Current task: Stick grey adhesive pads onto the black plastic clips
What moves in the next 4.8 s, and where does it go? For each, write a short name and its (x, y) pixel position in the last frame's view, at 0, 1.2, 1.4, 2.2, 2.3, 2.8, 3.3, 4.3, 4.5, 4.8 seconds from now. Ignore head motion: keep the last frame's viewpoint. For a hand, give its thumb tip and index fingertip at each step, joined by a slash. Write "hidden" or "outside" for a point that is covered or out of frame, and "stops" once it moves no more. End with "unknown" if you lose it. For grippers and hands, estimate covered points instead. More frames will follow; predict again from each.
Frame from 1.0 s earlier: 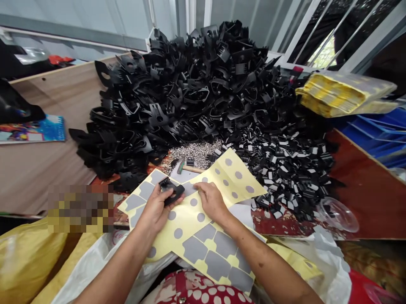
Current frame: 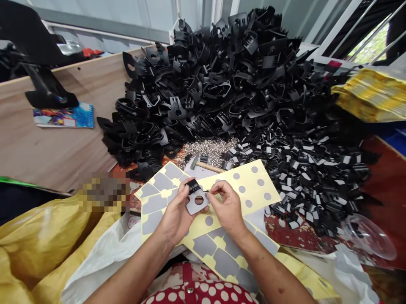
yellow backing sheet with grey dots: (222, 201) (206, 205) (217, 185) (232, 186) (241, 199) (229, 211) (247, 206) (230, 206) stops
yellow sheet full of grey pads: (206, 232) (202, 238) (213, 224) (207, 222) (209, 228) (223, 188) (216, 180) stops
black plastic clip: (196, 196) (116, 228) (100, 234) hidden hidden hidden hidden hidden hidden hidden
right hand: (208, 194)/(212, 193) (219, 233)/(219, 207) (225, 217)/(220, 193) (242, 201)/(229, 192) (237, 218)/(222, 209) (228, 235)/(225, 212) (240, 213)/(245, 200) (234, 207)/(234, 195) (235, 205)/(233, 194) (234, 196)/(233, 190)

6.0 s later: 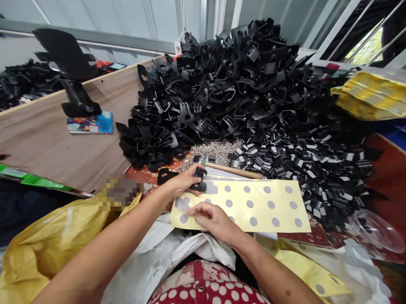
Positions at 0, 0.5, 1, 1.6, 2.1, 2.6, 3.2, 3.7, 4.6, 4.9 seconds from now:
black plastic clip: (199, 179) (197, 194) (199, 197) (198, 197) (194, 196) (176, 240) hidden hidden hidden hidden
grey adhesive pad: (183, 204) (202, 202) (200, 204) (199, 204) (196, 208) hidden hidden hidden hidden hidden
black plastic clip: (166, 176) (166, 176) (166, 176) (166, 176) (166, 176) (166, 176) (181, 211) (192, 188) (221, 257) (190, 185)
left hand: (206, 181)/(205, 170) (191, 182)/(197, 181) (193, 184)/(200, 182) (193, 186)/(199, 183) (201, 199)/(194, 186) (166, 248)/(186, 235) (183, 213)/(177, 191) (196, 184)/(185, 173) (222, 278)/(234, 233) (197, 184)/(188, 176)
right hand: (196, 225)/(188, 222) (215, 197)/(217, 194) (212, 198)/(214, 197) (210, 198)/(214, 196) (207, 206)/(204, 199) (185, 186)/(183, 184) (185, 218)/(184, 214) (220, 194)/(213, 191) (221, 193)/(215, 190) (221, 191)/(214, 195)

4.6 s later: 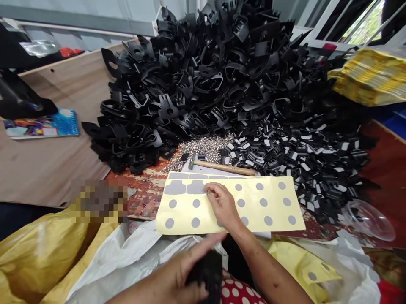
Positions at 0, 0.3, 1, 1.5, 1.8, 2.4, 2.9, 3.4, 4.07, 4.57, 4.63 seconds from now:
yellow backing sheet with grey dots: (231, 203) (231, 203) (231, 203) (231, 203) (231, 203) (231, 203) (231, 203) (239, 248) (242, 232) (232, 251) (232, 251)
black plastic clip: (206, 274) (177, 188) (192, 200) (190, 199) (187, 199) (171, 248) hidden hidden hidden hidden hidden
grey adhesive pad: (196, 187) (197, 187) (196, 208) (191, 208) (190, 209) hidden hidden hidden hidden hidden hidden
black plastic clip: hidden hidden hidden hidden hidden hidden hidden (161, 213) (196, 245) (191, 235) (180, 231)
grey adhesive pad: (175, 187) (175, 187) (175, 187) (175, 187) (175, 187) (175, 187) (175, 187) (175, 187) (187, 219) (150, 214) (178, 213)
left hand: (207, 298)/(222, 242) (183, 187)/(174, 178) (184, 190)/(190, 181) (184, 190)/(189, 182) (195, 202)/(188, 185) (159, 251)/(178, 234) (155, 250)/(162, 242) (166, 214)/(162, 196) (190, 240)/(203, 212) (190, 234)/(195, 229) (184, 227)/(188, 216)
right hand: (210, 194)/(204, 191) (210, 192)/(203, 197) (209, 201)/(209, 197) (204, 200)/(204, 198) (203, 201)/(201, 201) (193, 194)/(192, 190) (167, 155)/(166, 158) (189, 211)/(178, 207) (208, 213)/(193, 211) (185, 228)/(185, 204) (192, 218)/(197, 199)

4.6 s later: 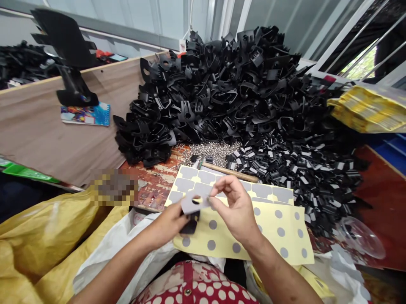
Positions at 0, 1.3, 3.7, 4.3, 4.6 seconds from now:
yellow backing sheet with grey dots: (244, 230) (244, 230) (287, 281) hidden hidden
yellow sheet full of grey pads: (235, 189) (235, 189) (235, 189) (234, 206) (237, 210)
black plastic clip: (190, 221) (183, 208) hidden hidden hidden
grey adhesive pad: (196, 200) (184, 214) hidden hidden hidden
left hand: (193, 218)/(197, 210) (179, 197)/(186, 190) (219, 263)/(210, 265) (210, 237)/(191, 245) (217, 245)/(216, 252)
right hand: (208, 205)/(213, 190) (198, 208)/(199, 203) (286, 250)/(289, 244) (281, 230)/(264, 218) (266, 237)/(257, 215)

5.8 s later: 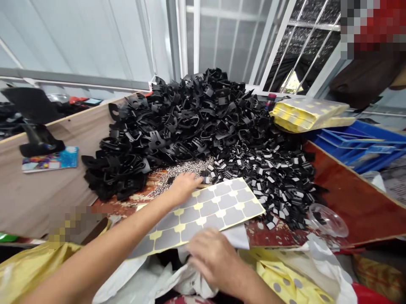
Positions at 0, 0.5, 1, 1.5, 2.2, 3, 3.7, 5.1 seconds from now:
yellow sheet full of grey pads: (197, 215) (202, 208) (199, 211) stops
black plastic clip: hidden hidden hidden hidden (191, 210) (194, 213) (190, 221) hidden
grey adhesive pad: hidden hidden hidden hidden hidden (203, 226) (191, 227) hidden
black plastic clip: hidden hidden hidden hidden (217, 195) (217, 195) (217, 195) (210, 201)
left hand: (193, 184)/(201, 182) (190, 227)/(199, 211) (192, 229)/(201, 211) (193, 227)/(201, 210) (193, 203)/(190, 193) (193, 204)/(197, 199) (185, 208)/(193, 205) (171, 255)/(173, 234)
right hand: (191, 259)/(186, 251) (211, 224)/(209, 207) (196, 148)/(202, 141) (213, 156)/(211, 153) (210, 217)/(203, 215) (215, 223)/(215, 215) (204, 222)/(204, 220) (214, 204)/(210, 200)

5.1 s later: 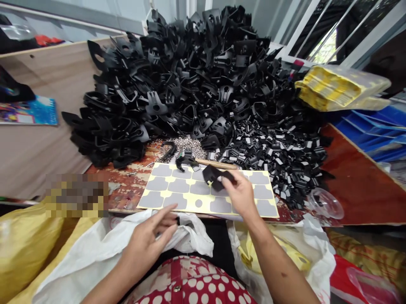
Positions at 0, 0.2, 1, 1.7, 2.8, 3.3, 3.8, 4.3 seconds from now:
black plastic clip: (216, 177) (183, 199) (180, 181) (183, 189) (186, 195) (158, 235) hidden hidden
grey adhesive pad: (200, 188) (200, 188) (201, 193) (202, 200) (188, 207) hidden hidden hidden
black plastic clip: (186, 162) (186, 162) (186, 162) (186, 162) (186, 162) (186, 162) (190, 162) (181, 179)
left hand: (174, 226)/(176, 207) (191, 195)/(185, 180) (187, 183)/(186, 169) (183, 184)/(184, 172) (194, 198)/(187, 184) (147, 237)/(164, 224) (173, 203)/(169, 189) (184, 181)/(179, 171)
right hand: (221, 181)/(216, 177) (198, 203)/(193, 194) (216, 196)/(208, 196) (213, 198)/(215, 191) (200, 204)/(199, 195) (203, 193)/(201, 185) (192, 171)/(191, 169) (215, 187)/(207, 185)

